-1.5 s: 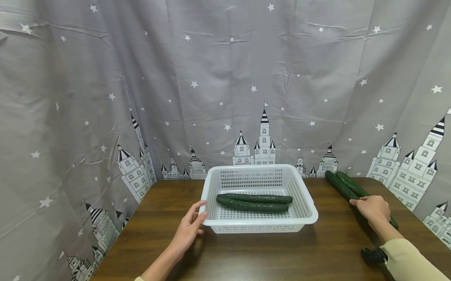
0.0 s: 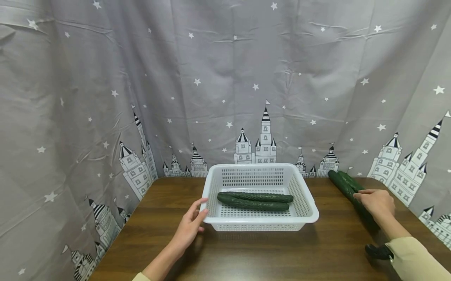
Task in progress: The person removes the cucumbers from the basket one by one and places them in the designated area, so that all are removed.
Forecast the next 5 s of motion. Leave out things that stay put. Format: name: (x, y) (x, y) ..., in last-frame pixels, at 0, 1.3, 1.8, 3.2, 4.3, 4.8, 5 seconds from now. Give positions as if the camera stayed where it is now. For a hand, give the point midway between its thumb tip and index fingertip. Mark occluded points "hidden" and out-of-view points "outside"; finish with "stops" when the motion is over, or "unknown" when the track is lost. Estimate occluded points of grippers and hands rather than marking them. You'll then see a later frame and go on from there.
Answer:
right hand: (348, 193) (301, 166) (280, 166) (253, 181) (251, 194) stops

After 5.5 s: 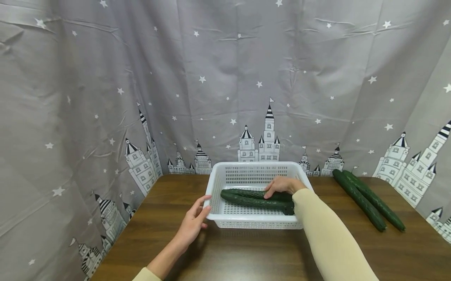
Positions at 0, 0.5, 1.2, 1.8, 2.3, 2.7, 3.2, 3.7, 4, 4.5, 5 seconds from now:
dark green cucumber: (260, 194) (259, 189) (263, 178) (269, 169) (282, 162) (299, 160) (321, 167) (335, 176) (339, 180) (342, 190) (342, 194)
right hand: (256, 194) (255, 188) (258, 177) (263, 167) (276, 162) (291, 160) (311, 165) (322, 177) (329, 182) (335, 188) (337, 190)

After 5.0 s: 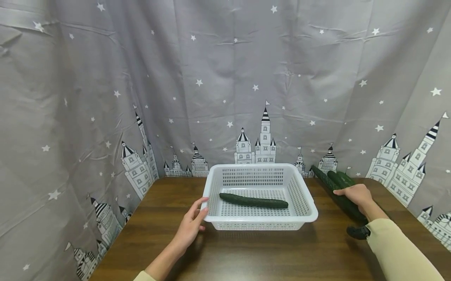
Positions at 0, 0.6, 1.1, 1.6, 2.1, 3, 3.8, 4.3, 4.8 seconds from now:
right hand: (332, 190) (331, 196) (335, 196) (332, 197) (331, 191) (305, 174) (280, 168) (263, 170) (252, 177)

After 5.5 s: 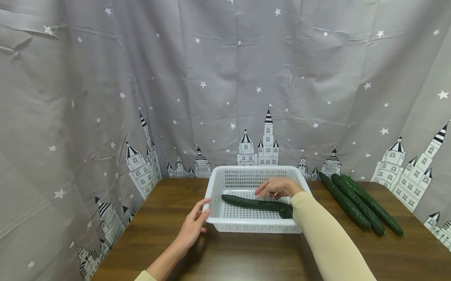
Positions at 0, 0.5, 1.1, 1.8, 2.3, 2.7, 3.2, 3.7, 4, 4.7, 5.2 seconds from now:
dark green cucumber: (256, 205) (255, 205) (256, 202) (257, 199) (257, 198) (257, 198) (257, 197) (258, 197) (258, 197) (258, 193) (261, 187)
right hand: (248, 195) (250, 204) (250, 202) (252, 198) (254, 198) (253, 197) (253, 197) (254, 197) (254, 197) (254, 193) (256, 186)

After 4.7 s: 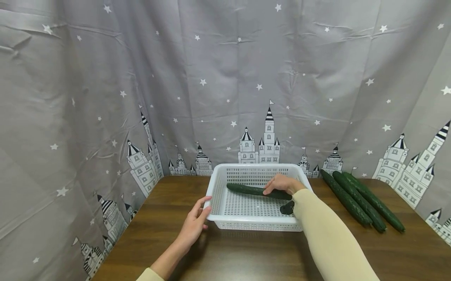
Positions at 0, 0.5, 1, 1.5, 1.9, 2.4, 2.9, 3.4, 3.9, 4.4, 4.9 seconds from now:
dark green cucumber: (259, 191) (262, 185) (267, 177) (278, 168) (290, 165) (312, 168) (322, 175) (327, 182) (330, 189) (332, 196) (333, 197)
right hand: (255, 191) (257, 184) (262, 176) (271, 168) (283, 164) (299, 165) (311, 171) (317, 181) unknown

